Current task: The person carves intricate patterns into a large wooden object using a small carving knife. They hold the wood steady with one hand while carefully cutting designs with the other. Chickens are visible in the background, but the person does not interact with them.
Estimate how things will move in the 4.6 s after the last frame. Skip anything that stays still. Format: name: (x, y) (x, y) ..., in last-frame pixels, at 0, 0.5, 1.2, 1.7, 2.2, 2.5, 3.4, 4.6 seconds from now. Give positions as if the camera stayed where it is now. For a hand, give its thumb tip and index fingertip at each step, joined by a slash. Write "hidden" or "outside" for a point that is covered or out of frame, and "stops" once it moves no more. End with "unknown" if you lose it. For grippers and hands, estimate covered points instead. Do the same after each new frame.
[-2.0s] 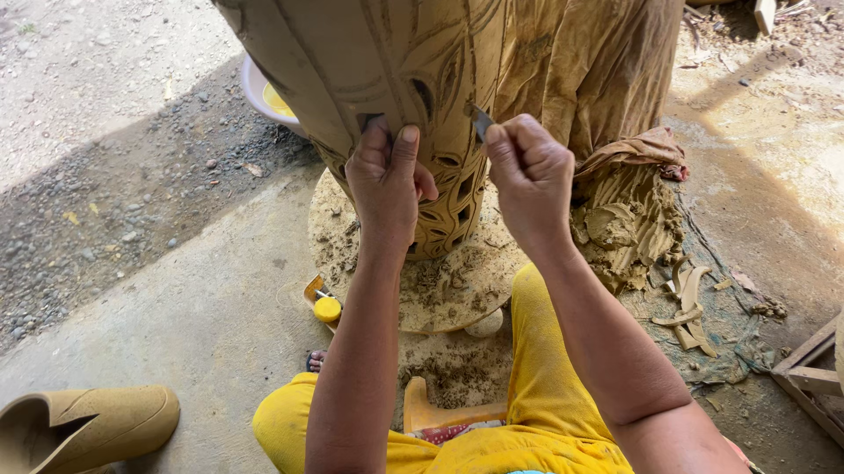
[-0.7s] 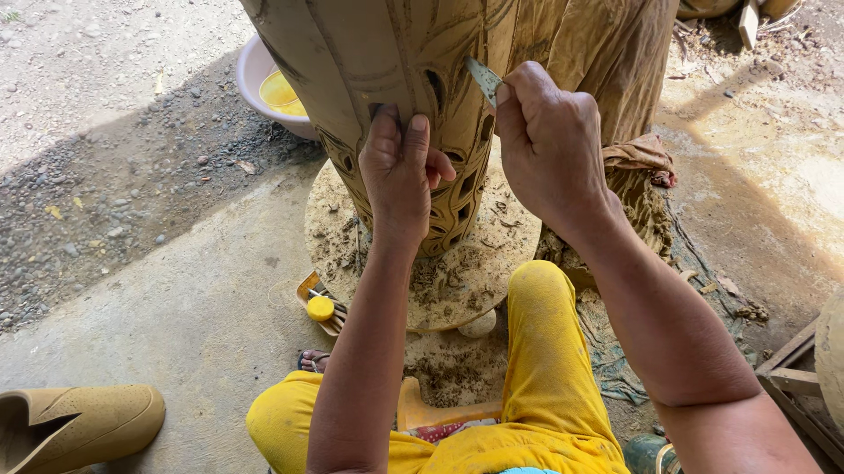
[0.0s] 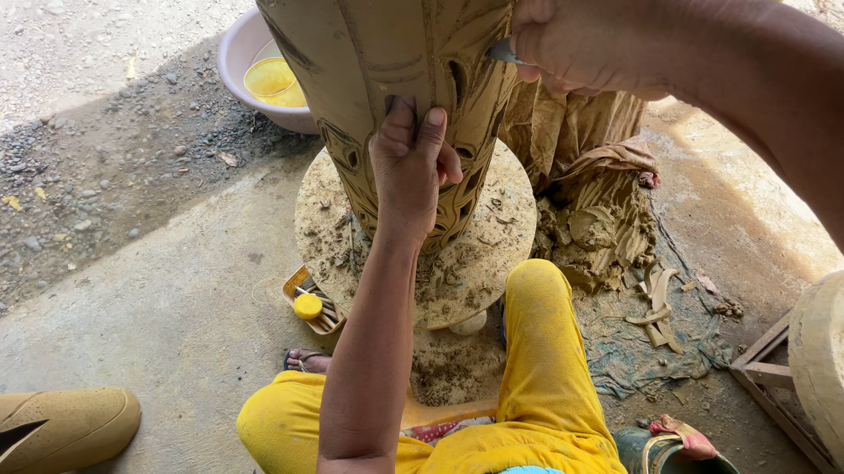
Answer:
small carving knife: (504, 51) (485, 71) (493, 63) (482, 90) (492, 78) (494, 72) (479, 80) (474, 106)
left hand: (438, 108)/(449, 104) (432, 108)/(441, 104) (440, 108)/(453, 96) (432, 109)/(438, 96) (426, 110)/(432, 95) (429, 110)/(433, 97) (428, 108)/(434, 95) (419, 108)/(422, 101)
right hand: (515, 35)/(522, 59) (484, 77)/(497, 101) (502, 60)/(516, 82) (492, 107)/(501, 132) (504, 92)/(519, 112) (502, 89)/(521, 107) (494, 90)/(504, 112) (483, 119)/(498, 140)

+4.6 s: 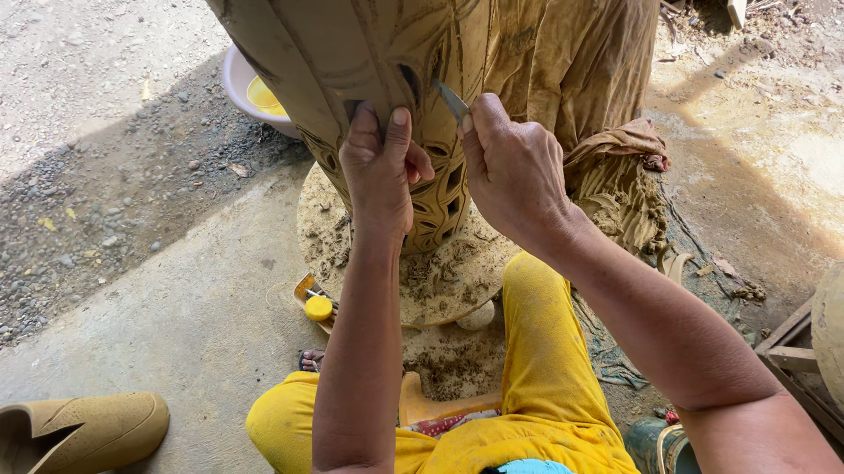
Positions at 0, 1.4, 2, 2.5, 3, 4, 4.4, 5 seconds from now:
small carving knife: (455, 104) (455, 81) (474, 80) (474, 68) (460, 68) (456, 82) (436, 77) (444, 80)
right hand: (465, 116)/(482, 136) (465, 91)/(479, 121) (485, 84)/(493, 115) (485, 71)/(495, 107) (460, 77)/(477, 94) (466, 100)/(480, 125) (451, 101)/(459, 107) (450, 98)/(463, 119)

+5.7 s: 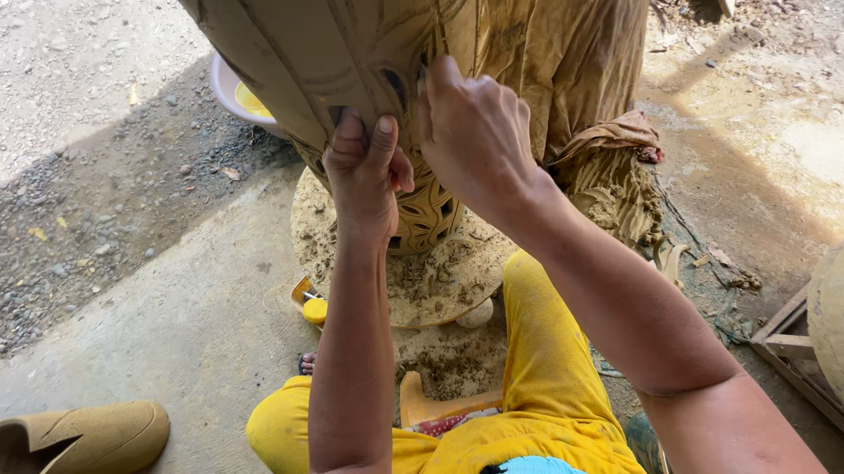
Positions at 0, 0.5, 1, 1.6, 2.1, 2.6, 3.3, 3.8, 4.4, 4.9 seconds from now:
small carving knife: (423, 74) (454, 104) (438, 92) (443, 137) (449, 155) (443, 145) (435, 130) (430, 125) (430, 119) (428, 106)
left hand: (387, 118)/(389, 108) (388, 113)/(397, 107) (394, 109)/(403, 99) (393, 112)/(397, 106) (393, 126)/(396, 119) (424, 231)/(427, 224) (418, 143)/(357, 106) (420, 137)/(382, 106) (419, 122)/(386, 118) (420, 113)/(385, 125)
right hand: (427, 87)/(442, 105) (466, 113)/(472, 129) (445, 106)/(454, 125) (452, 145)/(436, 154) (438, 158)/(409, 178) (428, 265)/(432, 278) (434, 144)/(431, 158) (432, 140)/(434, 152) (428, 131)/(433, 148) (428, 121)/(442, 137)

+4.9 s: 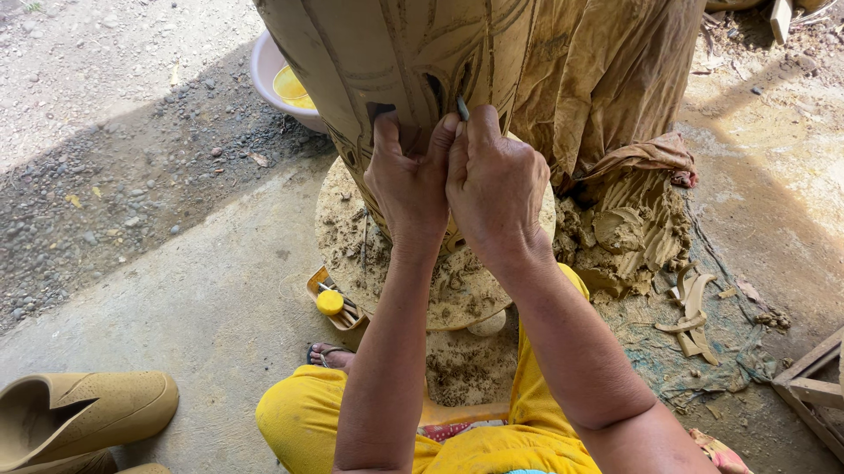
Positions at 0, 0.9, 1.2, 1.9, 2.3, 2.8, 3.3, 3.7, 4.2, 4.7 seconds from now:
small carving knife: (463, 109) (463, 132) (467, 128) (463, 97) (493, 157) (509, 167) (496, 98) (490, 87) (488, 79) (511, 78)
left hand: (454, 116)/(417, 124) (439, 122)/(417, 133) (442, 120)/(423, 129) (436, 128)/(423, 133) (422, 158)/(387, 129) (398, 173)/(386, 149) (416, 99)/(423, 116) (424, 98)/(430, 110) (432, 99)/(439, 110) (434, 97)/(441, 112)
right hand: (461, 124)/(474, 141) (468, 157)/(477, 155) (468, 154)/(480, 154) (458, 104)/(472, 123) (508, 174)/(505, 133) (527, 185)/(532, 165) (507, 98)/(511, 132) (501, 82)/(499, 118) (500, 81)/(506, 114) (521, 93)/(535, 115)

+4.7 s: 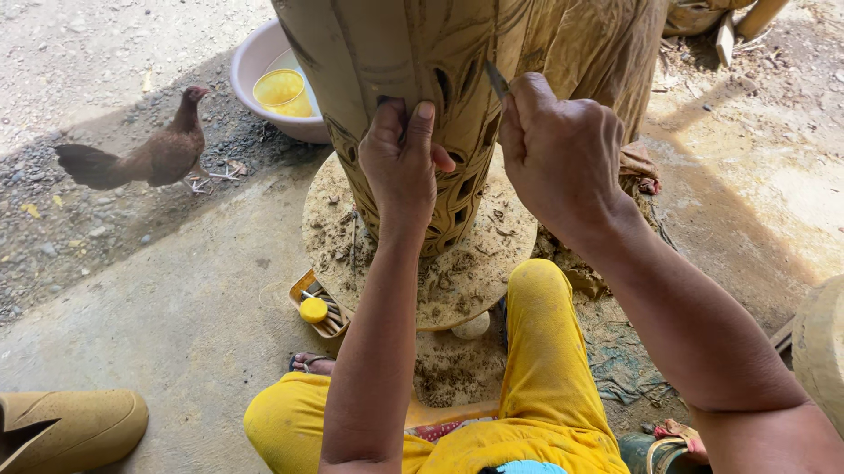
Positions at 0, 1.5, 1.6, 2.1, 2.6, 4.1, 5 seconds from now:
small carving knife: (498, 84) (481, 74) (477, 83) (476, 98) (458, 152) (446, 217) (565, 14)
tall carved brown vase: (411, 101) (412, 97) (411, 97) (410, 99) (399, 100) (413, 86) (416, 85)
left hand: (426, 101)/(431, 116) (428, 97)/(432, 105) (428, 97)/(434, 102) (418, 103)/(425, 109) (400, 105)/(407, 116) (411, 182)/(422, 182) (420, 103)/(423, 111)
right hand: (508, 98)/(521, 120) (491, 85)/(507, 99) (484, 92)/(498, 106) (482, 108)/(492, 135) (471, 151)/(477, 165) (459, 224)/(468, 241) (588, 20)/(580, 30)

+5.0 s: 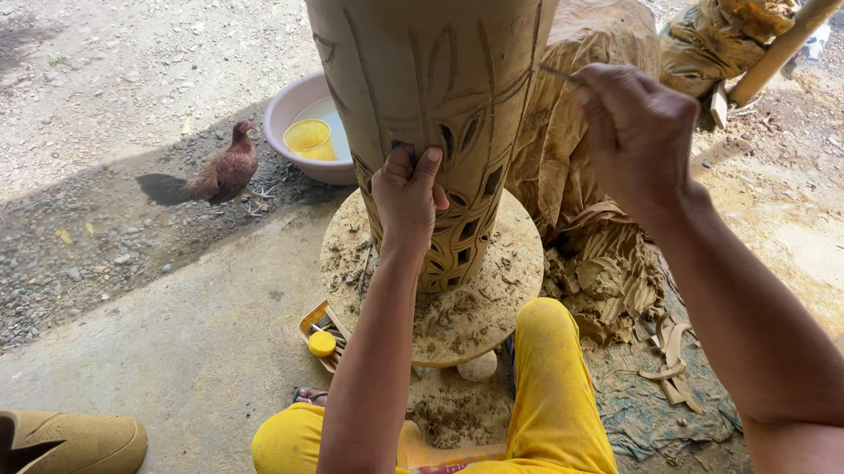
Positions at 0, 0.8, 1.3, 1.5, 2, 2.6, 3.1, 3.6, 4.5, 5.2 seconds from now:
small carving knife: (564, 76) (542, 114) (491, 137) (490, 123) (511, 107) (523, 90) stops
tall carved brown vase: (433, 132) (433, 133) (429, 137) (428, 137) (420, 132) (414, 128) (415, 127) (414, 129) (405, 123) (407, 125)
left hand: (436, 148)/(438, 155) (436, 144)/(420, 156) (439, 147)/(419, 162) (448, 147)/(427, 175) (450, 160)/(446, 165) (470, 177)/(449, 147) (491, 177)/(464, 144) (499, 177)/(471, 142) (480, 176)/(456, 145) (477, 178)/(455, 147)
right hand: (585, 82)/(578, 90) (559, 116)/(560, 122) (503, 147)/(491, 140) (502, 132)/(486, 109) (523, 114)/(508, 93) (534, 90)/(532, 91) (539, 87)/(537, 86) (526, 99)/(527, 97) (535, 94)/(530, 85) (529, 94)/(527, 86)

